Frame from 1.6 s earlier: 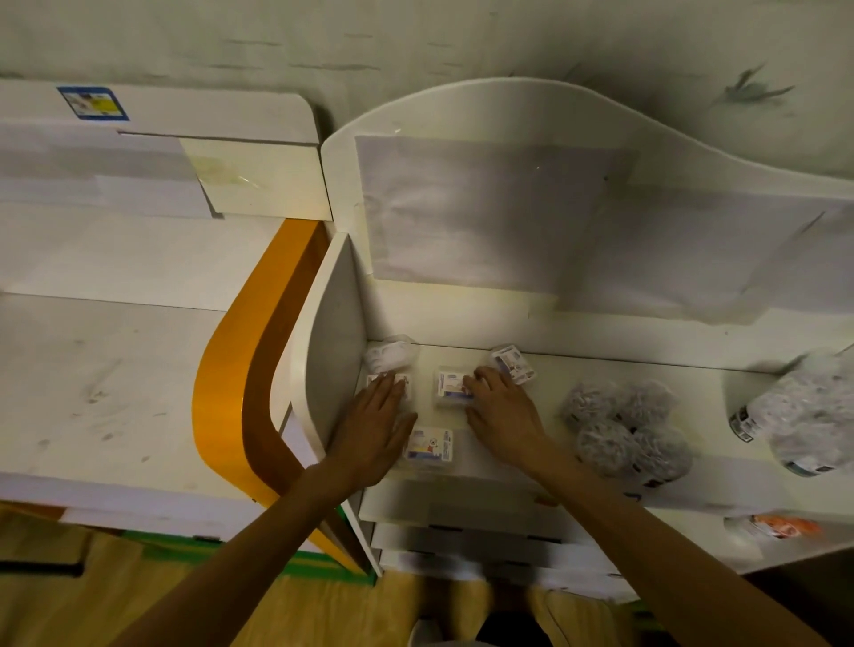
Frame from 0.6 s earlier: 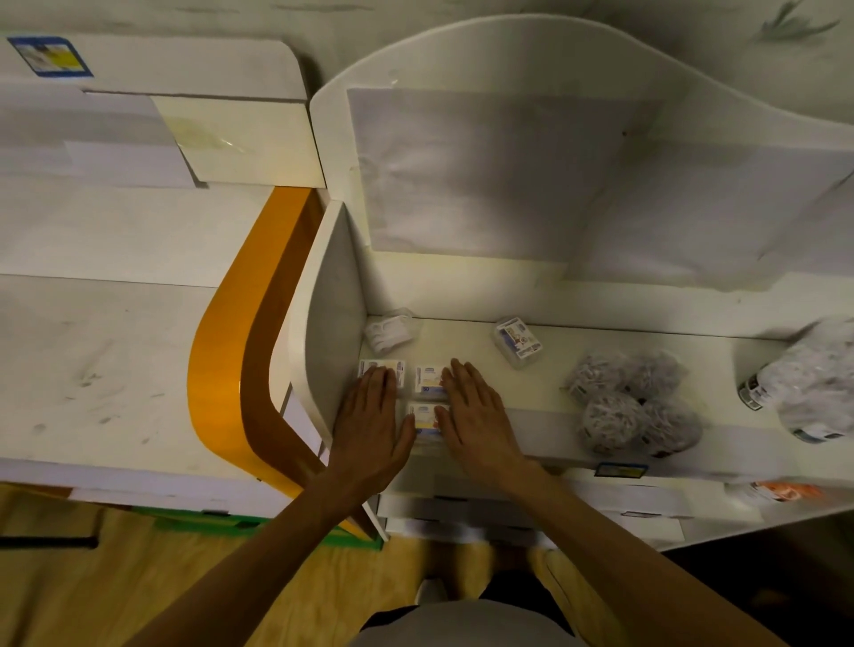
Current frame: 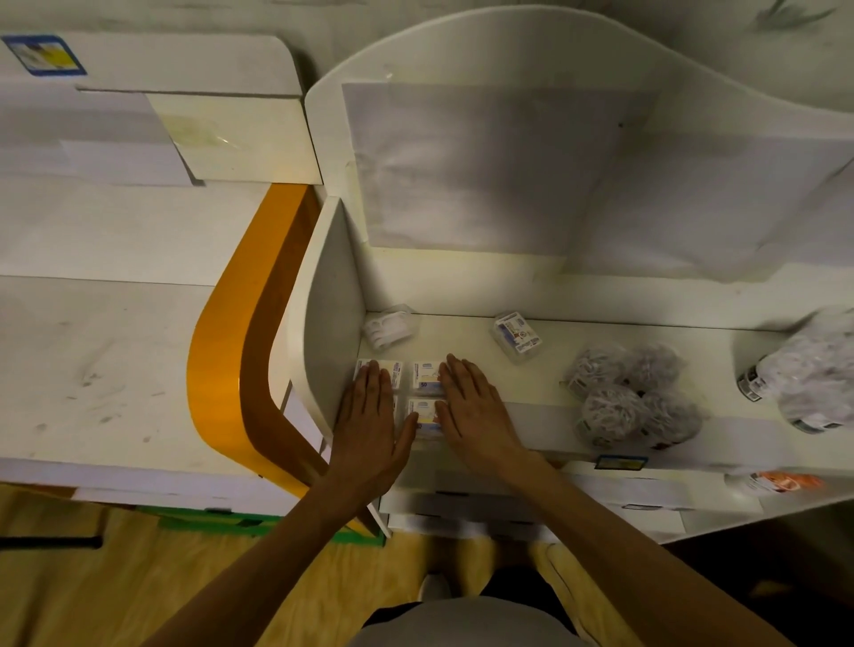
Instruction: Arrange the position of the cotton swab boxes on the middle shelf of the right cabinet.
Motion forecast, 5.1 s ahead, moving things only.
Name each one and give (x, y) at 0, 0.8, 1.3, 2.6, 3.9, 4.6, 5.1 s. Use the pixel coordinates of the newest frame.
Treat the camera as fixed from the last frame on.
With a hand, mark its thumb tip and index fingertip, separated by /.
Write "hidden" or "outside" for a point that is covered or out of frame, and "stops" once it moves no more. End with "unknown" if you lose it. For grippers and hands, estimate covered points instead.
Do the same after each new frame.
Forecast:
flat clear cotton swab box: (388, 328) (388, 328) (384, 322) (452, 329) (448, 328) (462, 335) (440, 331)
left hand: (413, 413)/(381, 371) (412, 410)/(382, 368) (414, 336)/(400, 302) (442, 334)/(445, 316) (455, 342)/(460, 316) (456, 356)/(461, 322) (440, 335)/(426, 327)
right hand: (437, 407)/(446, 363) (438, 396)/(444, 367) (483, 343)/(488, 315) (502, 358)/(498, 331) stops

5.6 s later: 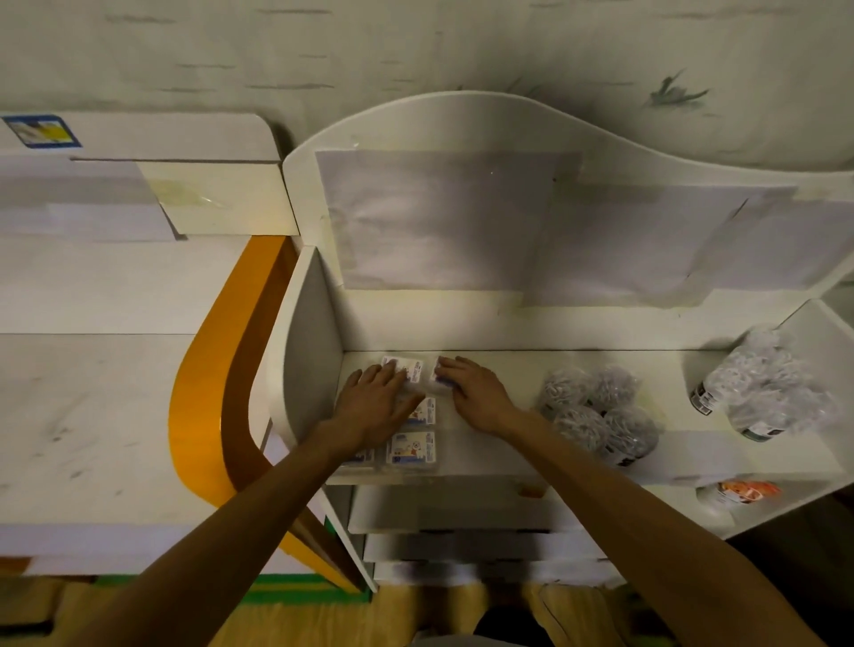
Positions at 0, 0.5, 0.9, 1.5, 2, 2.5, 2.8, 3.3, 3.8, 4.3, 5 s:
flat clear cotton swab box: (402, 370) (368, 378) (359, 382) stops
flat clear cotton swab box: (444, 372) (414, 373) (407, 377) (412, 381) stops
left hand: (419, 396)/(404, 366) (401, 409)/(366, 374) (396, 423)/(367, 384) (396, 426)/(374, 389) (401, 428)/(375, 382) (401, 429)/(380, 383) (401, 430)/(381, 386) (399, 427)/(383, 386) (398, 429)/(383, 388) (399, 428)/(383, 388) (579, 414)/(559, 366)
right hand: (450, 387)/(436, 368) (419, 384)/(406, 368) (407, 393)/(397, 372) (401, 407)/(392, 380) (412, 407)/(411, 377) (407, 420)/(404, 389) (408, 421)/(405, 391) (406, 421)/(403, 391) (406, 422)/(404, 390) (407, 422)/(405, 389) (611, 368)/(602, 342)

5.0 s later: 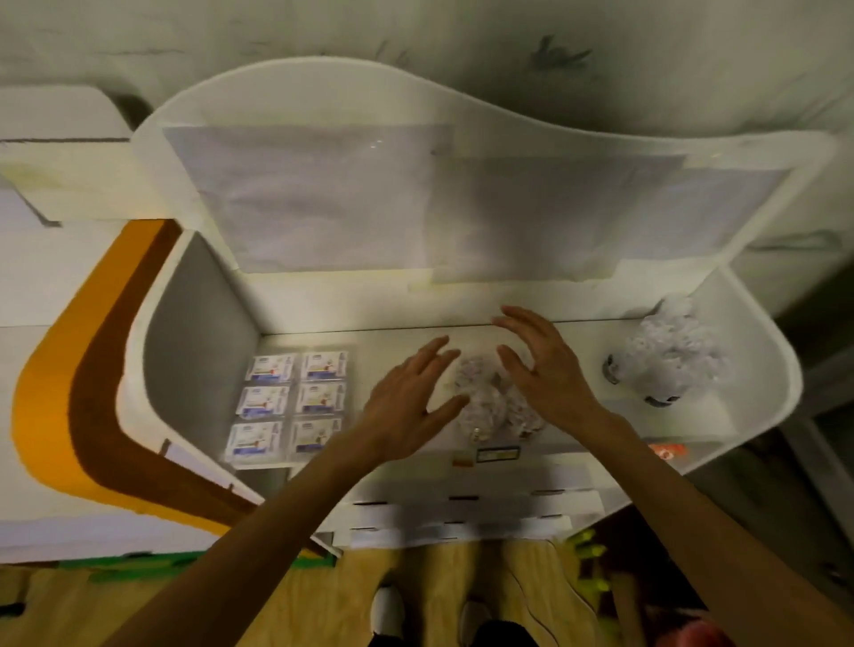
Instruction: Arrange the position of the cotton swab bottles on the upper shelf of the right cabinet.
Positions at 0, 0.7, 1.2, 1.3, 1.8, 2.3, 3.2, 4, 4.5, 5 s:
wrapped black-label cotton swab bottle: (624, 363) (624, 363) (624, 363) (624, 363) (624, 363) (624, 363) (624, 363) (624, 366) (622, 381) (606, 398)
wrapped black-label cotton swab bottle: (662, 380) (662, 380) (662, 380) (662, 380) (662, 380) (662, 380) (662, 380) (665, 390) (668, 398) (646, 402)
left hand: (467, 394)/(455, 346) (505, 427)/(489, 374) (512, 429)/(487, 372) (506, 409)/(469, 357) (470, 363)/(465, 359) (469, 363)/(463, 359) (607, 330)/(602, 302) (654, 374)/(625, 335) (665, 388)/(626, 352) (653, 408)/(613, 370)
right hand: (503, 347)/(497, 320) (529, 428)/(541, 381) (530, 429)/(547, 379) (541, 406)/(563, 363) (521, 347)/(515, 340) (520, 346)/(513, 341) (697, 353)/(700, 329) (685, 403)/(692, 365) (686, 406)/(692, 368) (664, 416)/(668, 371)

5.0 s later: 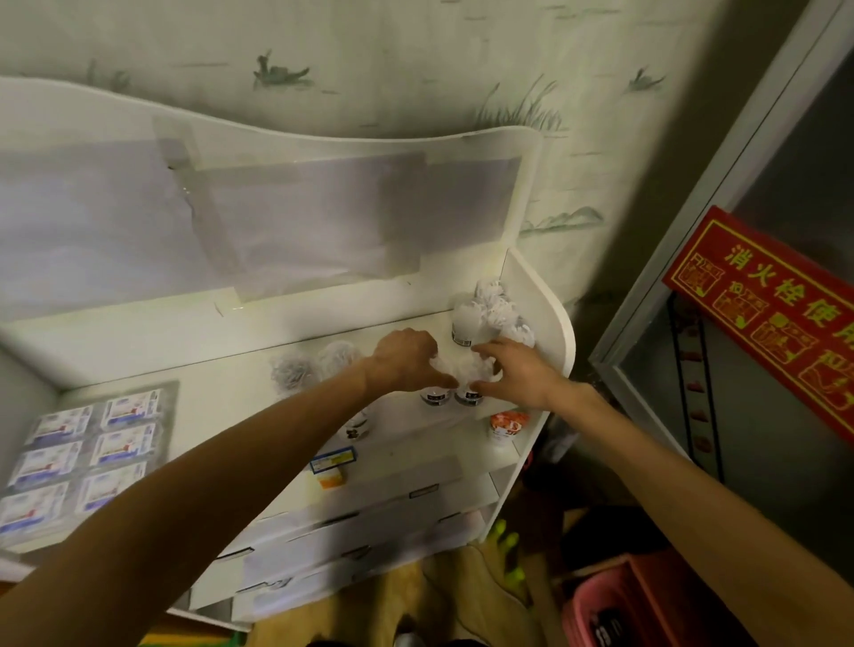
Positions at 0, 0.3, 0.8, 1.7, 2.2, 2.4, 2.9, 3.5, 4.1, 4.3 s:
wrapped black-label cotton swab bottle: (436, 383) (433, 389) (435, 389) (437, 398) hidden hidden hidden (456, 397) (460, 395) (460, 382)
wrapped black-label cotton swab bottle: (470, 379) (470, 375) (469, 375) (479, 372) (476, 376) (475, 376) (473, 374) (495, 372) stops
wrapped black-label cotton swab bottle: (518, 339) (518, 339) (518, 339) (513, 337) (515, 348) (517, 354) (516, 357) (528, 364) (537, 367) (537, 367)
left hand: (458, 380)/(429, 354) (459, 385)/(434, 355) (459, 384)/(432, 355) (492, 391)/(468, 344) (485, 381)/(457, 356) (484, 379)/(454, 355) (484, 379)/(456, 349) (510, 375)/(483, 346) (516, 388)/(482, 339) (487, 389)/(462, 339)
right hand: (470, 386)/(473, 345) (471, 380)/(471, 343) (469, 383)/(469, 346) (515, 350)/(506, 323) (507, 352)/(509, 325) (505, 338)/(512, 329) (508, 361)/(525, 341) (530, 372)/(518, 342) (508, 382)/(483, 337) (506, 380)/(489, 349)

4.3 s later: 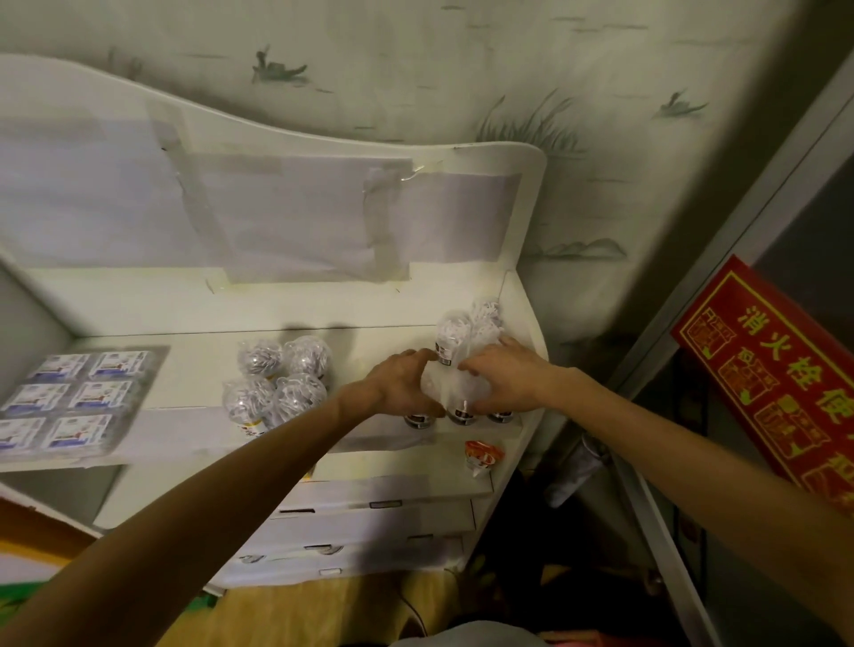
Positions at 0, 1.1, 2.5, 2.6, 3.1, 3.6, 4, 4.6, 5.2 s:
wrapped black-label cotton swab bottle: (452, 336) (452, 336) (451, 335) (450, 339) (452, 344) (419, 351) (418, 353) (420, 356) (423, 360)
wrapped black-label cotton swab bottle: (486, 335) (486, 335) (487, 340) (485, 342) (482, 344) (467, 346) (460, 350) stops
left hand: (444, 413)/(435, 356) (437, 415)/(435, 370) (448, 355)/(443, 333) (440, 341)/(442, 317) (459, 345)/(461, 308) (437, 344)/(409, 311) (432, 339)/(412, 327) (436, 353)/(412, 333) (440, 347)/(417, 342)
right hand: (465, 407)/(460, 371) (470, 405)/(454, 363) (484, 345)/(474, 316) (494, 339)/(480, 316) (483, 349)/(475, 327) (459, 353)/(482, 329) (447, 345)/(456, 323) (454, 355)/(456, 325) (453, 353)/(453, 331)

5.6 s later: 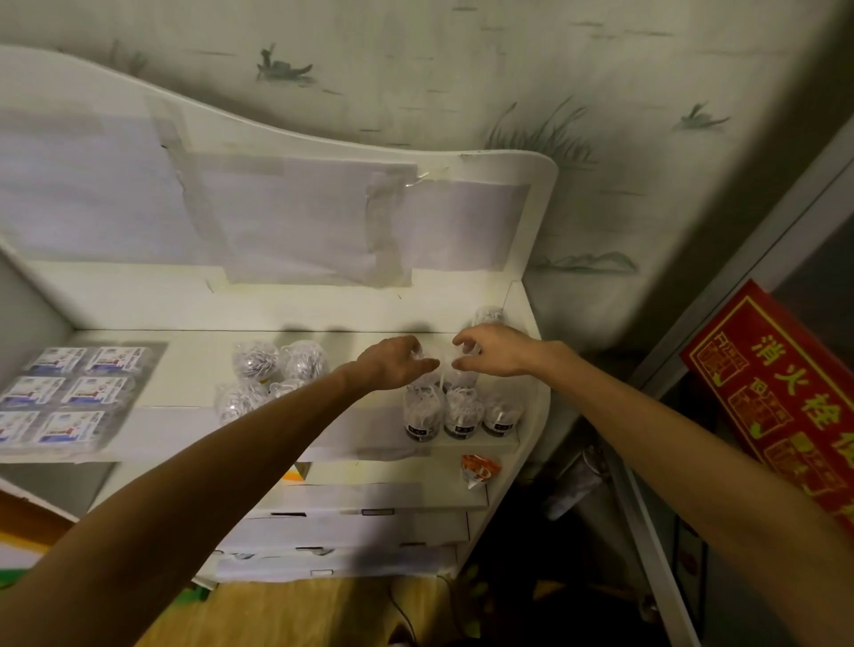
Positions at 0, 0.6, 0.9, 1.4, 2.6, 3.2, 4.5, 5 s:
wrapped black-label cotton swab bottle: (488, 317) (484, 332) (490, 347) (493, 363) (495, 368) (497, 376) stops
left hand: (439, 359)/(417, 353) (459, 355)/(444, 331) (475, 381)/(465, 334) (479, 412)/(470, 352) (481, 412)/(468, 351) (466, 427)/(458, 347) (466, 426)/(457, 349) (474, 423)/(466, 348)
right hand: (452, 363)/(455, 342) (496, 340)/(473, 314) (481, 344)/(494, 328) (484, 360)/(502, 339) (484, 368)/(506, 351) (493, 403)/(483, 343) (499, 423)/(486, 349) (500, 422)/(486, 350)

